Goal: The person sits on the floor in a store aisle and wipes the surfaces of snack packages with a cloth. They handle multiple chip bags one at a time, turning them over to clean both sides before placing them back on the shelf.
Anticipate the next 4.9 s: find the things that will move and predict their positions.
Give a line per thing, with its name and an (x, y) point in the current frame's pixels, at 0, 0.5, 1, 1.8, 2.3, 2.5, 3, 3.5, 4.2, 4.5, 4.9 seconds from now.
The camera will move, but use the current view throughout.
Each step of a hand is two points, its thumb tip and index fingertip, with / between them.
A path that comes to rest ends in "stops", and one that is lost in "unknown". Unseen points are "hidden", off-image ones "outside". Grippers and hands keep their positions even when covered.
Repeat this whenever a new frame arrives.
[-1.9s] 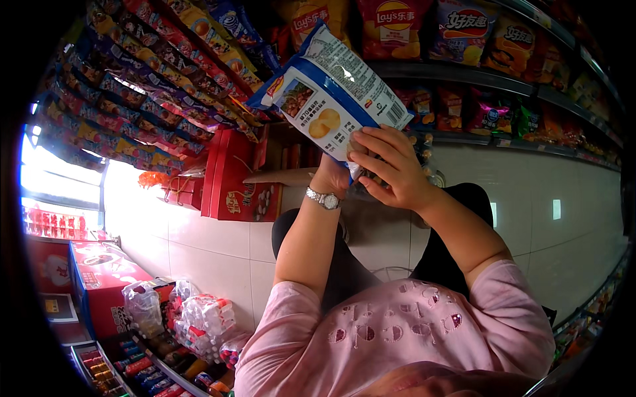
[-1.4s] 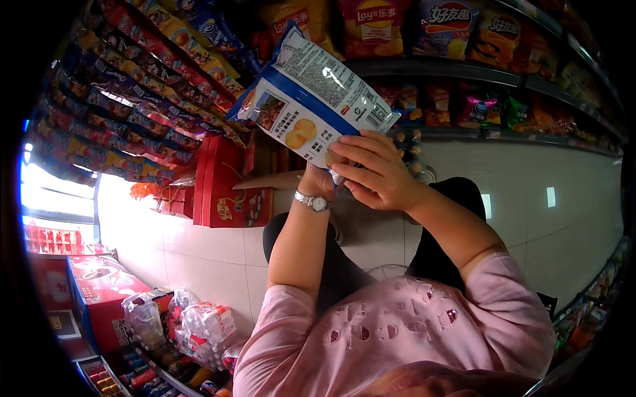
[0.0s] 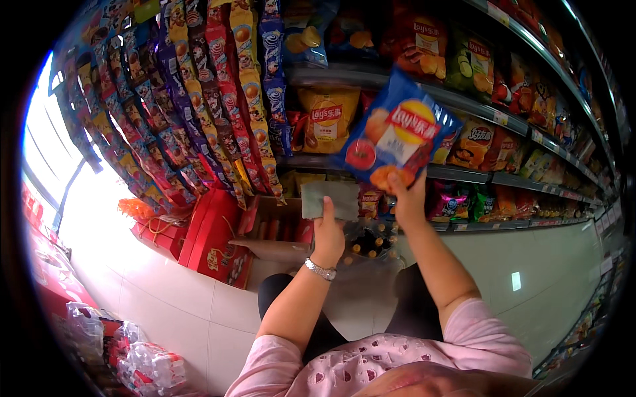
blue Lay's chip bag: (399, 134) (375, 24) (354, 28) (361, 29) (365, 37) (365, 37) (365, 37) (365, 37) hidden hidden hidden
green Lay's chip bag: (471, 65) (471, 65) (471, 65) (471, 65) (471, 65) (468, 58) (469, 62) (465, 110) (363, 181) (373, 188) (365, 203)
gray-green cloth: (330, 199) (315, 197) (317, 200) (319, 202) (323, 201) (321, 202) (327, 201) (343, 202) (325, 196) (332, 196) (320, 193)
left hand: (325, 198)/(334, 193) (311, 192)/(321, 189) (309, 192)/(327, 191) (309, 194)/(321, 189) (313, 193)/(325, 190) (312, 194)/(325, 191) (318, 194)/(329, 191) (333, 194)/(345, 191) (361, 209)/(352, 191) (356, 205)/(352, 193) (329, 190)/(349, 187)
right hand: (392, 173)/(408, 153) (385, 41)/(396, 33) (372, 42)/(399, 25) (375, 61)/(384, 41) (444, 70)/(453, 61) (471, 71)/(479, 69) (490, 82)/(491, 86) (493, 133)/(487, 132) (400, 201)/(401, 185) (395, 206)/(392, 190) (392, 211)/(383, 202)

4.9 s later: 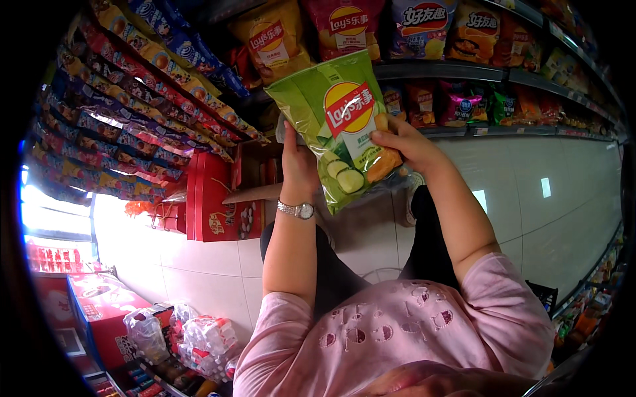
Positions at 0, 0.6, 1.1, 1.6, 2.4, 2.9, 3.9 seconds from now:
green Lay's chip bag: (338, 127) (339, 116) (352, 99) (352, 106) (337, 117) (367, 96) (345, 112)
gray-green cloth: (282, 129) (303, 127) (355, 140) (295, 127) (297, 137) (299, 144) (294, 130)
left hand: (290, 122)/(317, 111) (316, 127)/(297, 107) (367, 155)/(367, 124) (293, 130)/(302, 121) (334, 135)/(363, 129) (321, 136)/(314, 126) (337, 146)/(327, 126)
right hand: (373, 132)/(364, 119) (360, 135)/(367, 111) (371, 117)/(377, 98) (373, 120)/(374, 101) (372, 124)/(376, 98) (353, 141)/(368, 110) (377, 113)/(370, 102)

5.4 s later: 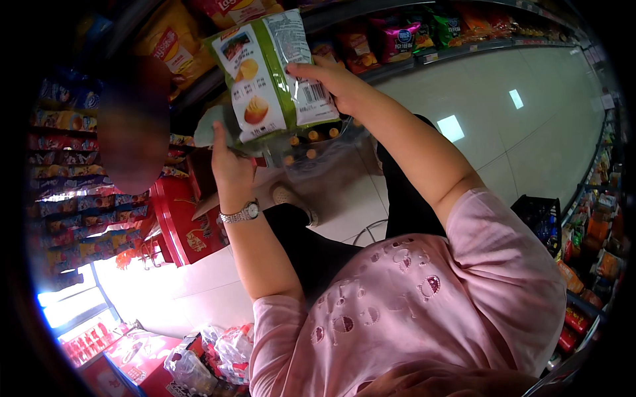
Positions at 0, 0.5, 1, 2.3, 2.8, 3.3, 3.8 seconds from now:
green Lay's chip bag: (273, 77) (270, 52) (251, 85) hidden hidden outside outside
gray-green cloth: (219, 129) (265, 135) hidden (304, 92) (295, 92) (297, 94) (279, 97)
left hand: (215, 123)/(232, 114) (248, 127)/(261, 111) (251, 106)/(289, 84) (277, 79)/(301, 74) (270, 81)/(293, 73) (268, 83)/(289, 76) (257, 89)/(276, 79)
right hand: (290, 68)/(282, 67) (282, 97)/(308, 45) (319, 72)/(317, 26) unknown

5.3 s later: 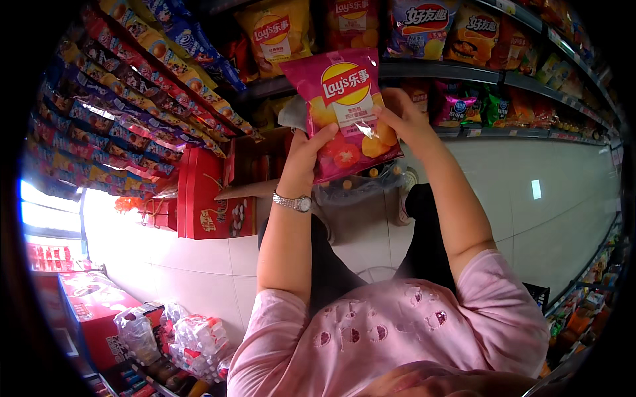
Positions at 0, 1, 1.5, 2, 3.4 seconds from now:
pink Lay's chip bag: (344, 114) (354, 96) (345, 130) (361, 100) (292, 88)
gray-green cloth: (293, 114) (357, 128) (327, 115) (297, 110) (354, 114)
left hand: (333, 125)/(327, 114) (361, 148)/(368, 114) (336, 134)/(337, 105) (305, 121)/(310, 112) (309, 123)/(336, 108)
right hand: (377, 109)/(376, 100) (373, 112)/(372, 101) (354, 141)/(359, 118) (384, 108)/(380, 94) (336, 176)/(328, 141)

